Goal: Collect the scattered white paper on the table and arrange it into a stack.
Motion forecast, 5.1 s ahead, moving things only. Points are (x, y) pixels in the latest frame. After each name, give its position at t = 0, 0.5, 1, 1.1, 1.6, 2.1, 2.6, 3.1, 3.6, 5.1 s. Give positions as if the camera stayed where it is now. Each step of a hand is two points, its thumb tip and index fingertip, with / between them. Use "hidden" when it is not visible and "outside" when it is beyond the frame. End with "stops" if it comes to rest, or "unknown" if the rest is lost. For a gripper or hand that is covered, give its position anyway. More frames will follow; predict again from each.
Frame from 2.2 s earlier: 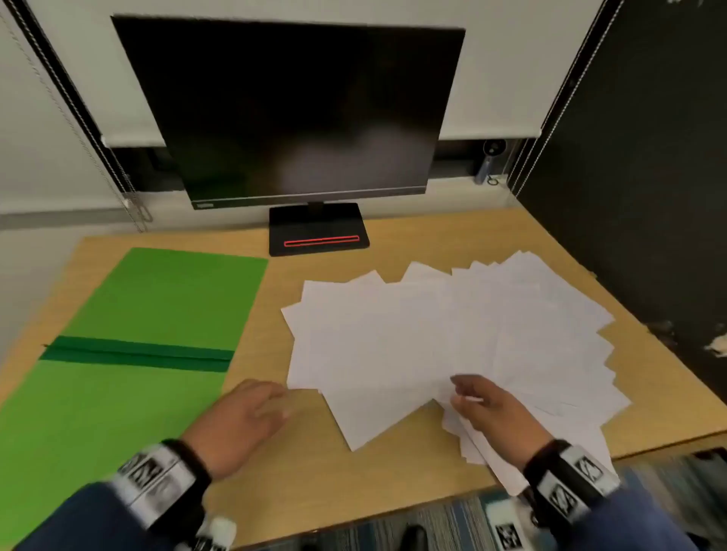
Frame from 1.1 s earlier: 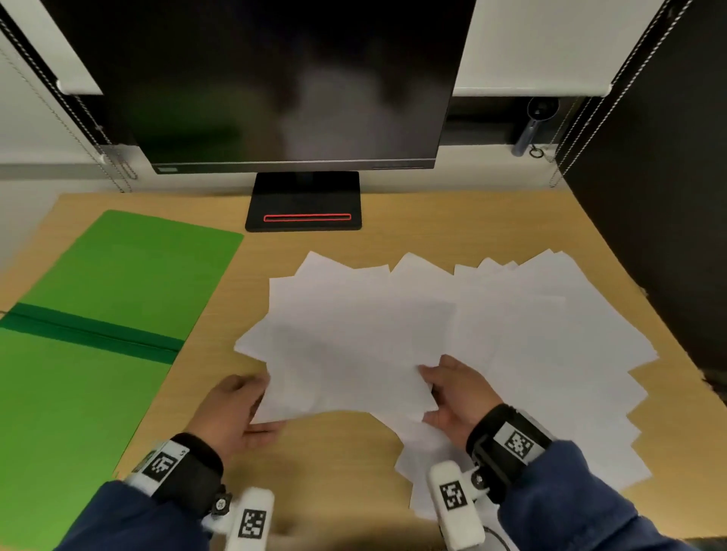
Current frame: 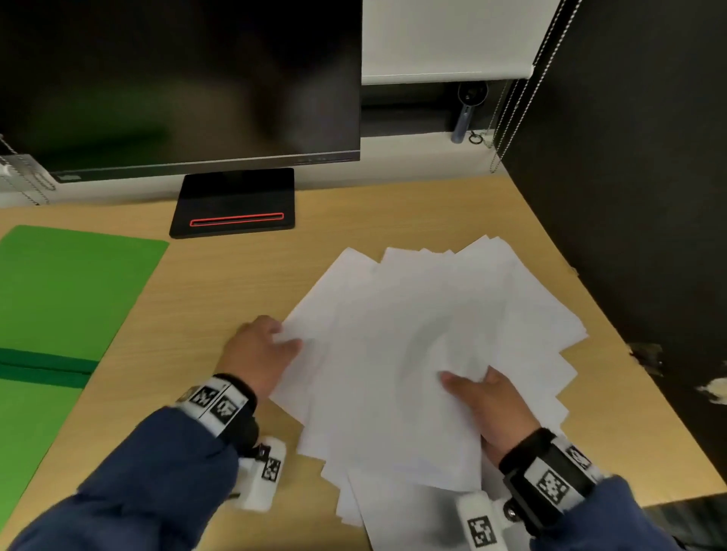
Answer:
white paper sheets: (403, 369) (512, 395) (529, 403) (531, 401) (549, 408) (551, 407) (489, 356) (526, 416) (526, 418) (491, 413)
left hand: (298, 339)/(283, 333) (323, 349)/(279, 315) (344, 318)/(338, 326) (354, 320)/(349, 320) (394, 310)/(357, 285) (330, 304)/(342, 305) (396, 323)/(410, 311) (396, 303)/(385, 282) (427, 315)/(399, 290) (403, 376)/(401, 379)
right hand: (440, 379)/(438, 366) (565, 428)/(563, 413) (581, 439)/(578, 422) (583, 440)/(579, 423) (605, 456)/(611, 444) (608, 448)/(611, 435) (605, 405)/(574, 403) (587, 446)/(583, 421) (581, 443)/(579, 421) (603, 404)/(563, 407)

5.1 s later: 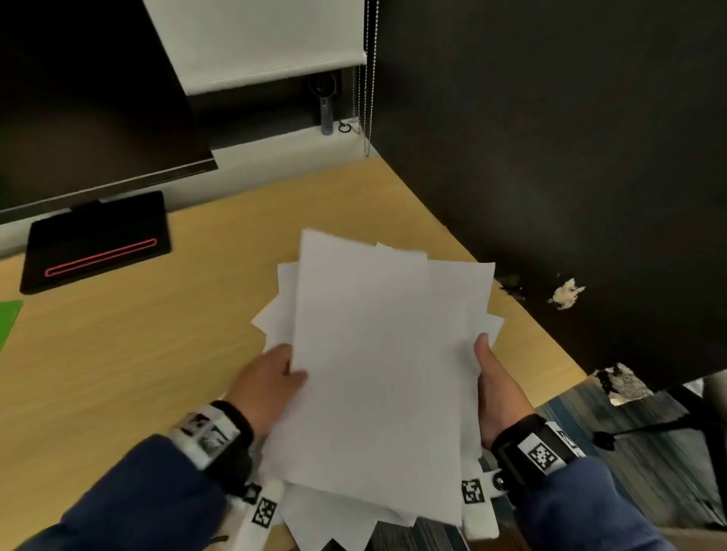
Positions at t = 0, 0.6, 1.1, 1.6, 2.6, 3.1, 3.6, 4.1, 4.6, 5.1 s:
white paper sheets: (381, 375) (433, 380) (429, 383) (430, 375) (413, 370) (390, 379) (394, 381) (394, 377) stops
left hand: (300, 367)/(300, 370) (268, 325)/(251, 317) (293, 294)/(278, 314) (291, 292)/(290, 292) (113, 305)/(110, 299) (68, 399)/(61, 406) (95, 406)/(104, 396) (163, 416)/(155, 417) (165, 408)/(164, 420) (162, 392)/(156, 400)
right hand: (471, 337)/(447, 350) (490, 372)/(493, 357) (491, 377)/(493, 362) (489, 377)/(493, 363) (469, 370)/(472, 353) (449, 369)/(449, 355) stops

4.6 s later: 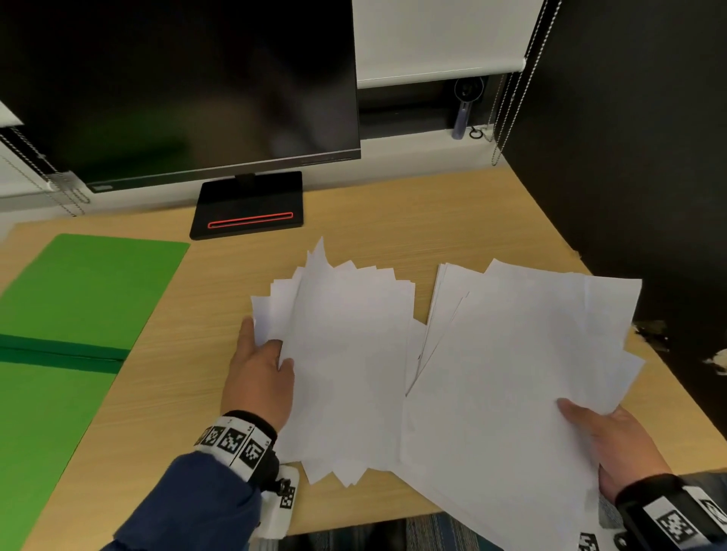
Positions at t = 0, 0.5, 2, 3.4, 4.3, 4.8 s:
white paper sheets: (505, 392) (504, 392) (469, 379) (497, 406) (547, 424) (534, 407)
left hand: (286, 359)/(285, 369) (283, 345)/(277, 351) (402, 338)/(408, 317) (442, 333)/(423, 306) (363, 353)/(364, 308) (300, 322)/(314, 311)
right hand: (562, 400)/(564, 384) (561, 401)/(560, 390) (564, 388)/(555, 384) (575, 372)/(561, 373) (606, 426)/(602, 415) (587, 413)/(587, 406)

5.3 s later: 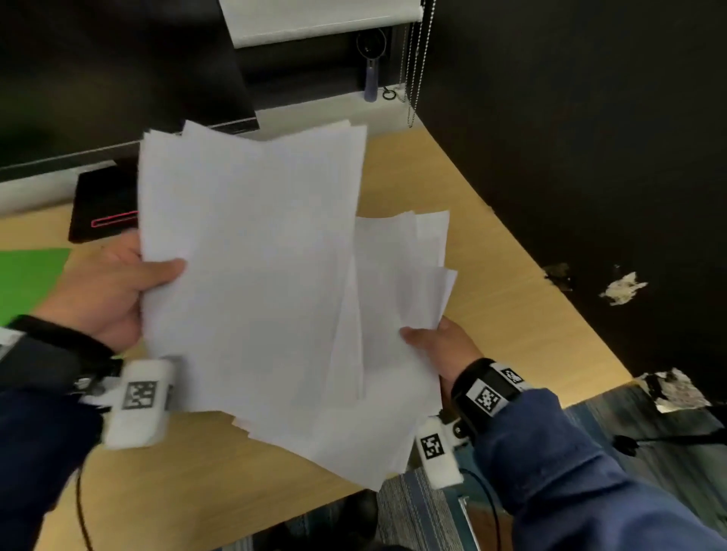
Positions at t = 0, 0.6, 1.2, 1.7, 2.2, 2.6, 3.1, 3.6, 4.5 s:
white paper sheets: (312, 307) (356, 345) (352, 353) (349, 353) (355, 328) (331, 317) (283, 350) (285, 355) (293, 349)
left hand: (188, 272)/(207, 241) (299, 292)/(288, 282) (289, 328)/(304, 299) (285, 333)/(294, 295) (306, 266)/(289, 269) (227, 322)/(265, 329) (183, 387)/(195, 367) (209, 356)/(225, 355) (196, 383)/(206, 326)
right hand: (400, 335)/(401, 322) (396, 328)/(394, 322) (406, 326)/(401, 320) (414, 316)/(413, 306) (404, 307)/(402, 306) (375, 326)/(367, 325) (431, 293)/(390, 311) (378, 319)/(375, 316) (386, 322)/(384, 296)

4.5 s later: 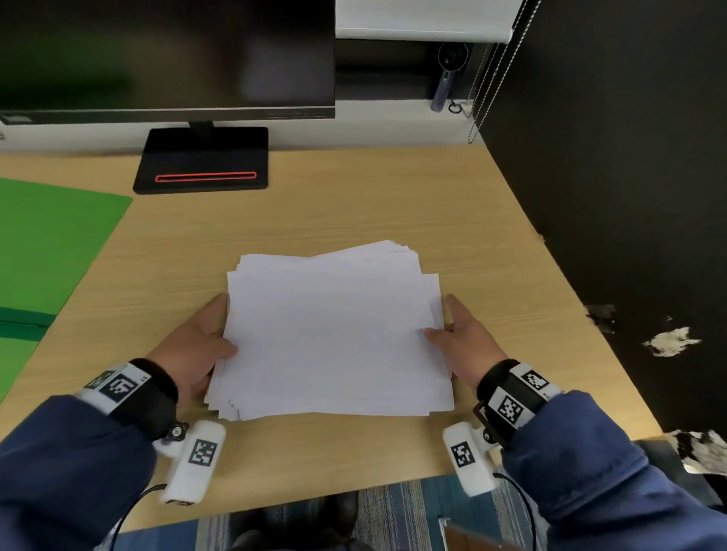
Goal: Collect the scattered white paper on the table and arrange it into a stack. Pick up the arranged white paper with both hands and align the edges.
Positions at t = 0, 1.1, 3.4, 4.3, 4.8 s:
white paper sheets: (333, 335) (337, 314) (333, 241) (327, 237) (327, 249)
left hand: (235, 349)/(253, 297) (255, 326)/(261, 300) (242, 240)/(238, 219) (227, 269)/(228, 214) (225, 260)/(226, 219)
right hand: (427, 327)/(430, 302) (413, 328)/(418, 297) (429, 253)/(430, 255) (425, 239)/(440, 210) (426, 255)/(429, 219)

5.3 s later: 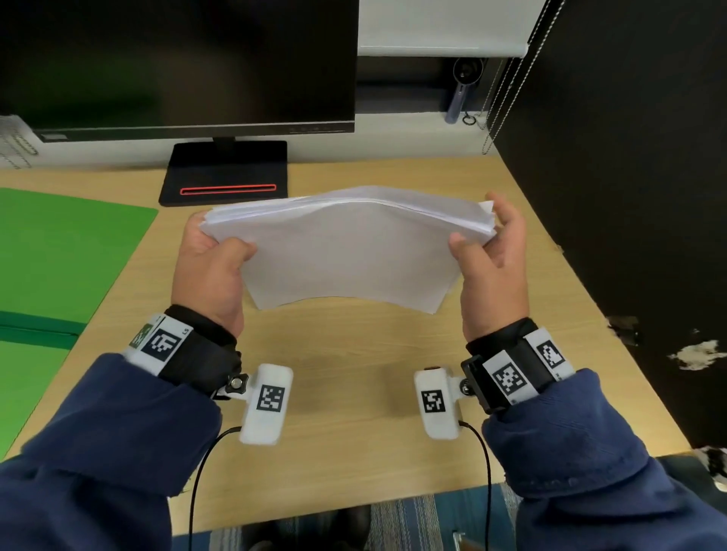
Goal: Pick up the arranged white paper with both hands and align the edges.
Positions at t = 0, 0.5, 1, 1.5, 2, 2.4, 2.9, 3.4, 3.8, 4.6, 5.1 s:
white paper sheets: (352, 247) (349, 247) (346, 247) (346, 250) (348, 259) (346, 247) (349, 268) (345, 265) (346, 255) (346, 261) (340, 258)
left hand: (249, 250)/(242, 214) (254, 238)/(239, 208) (244, 222)/(227, 151) (239, 235)/(249, 178) (241, 251)/(247, 212) (243, 248)/(247, 216) (257, 284)/(258, 261) (251, 259)/(248, 236) (236, 226)/(237, 214) (244, 247)/(231, 213) (218, 212)/(231, 216)
right hand: (457, 240)/(485, 200) (471, 231)/(479, 170) (467, 232)/(459, 187) (456, 235)/(478, 177) (454, 254)/(454, 218) (446, 255)/(435, 232) (433, 293)/(427, 261) (447, 252)/(448, 234) (472, 222)/(454, 226) (462, 226)/(467, 205) (498, 204)/(463, 224)

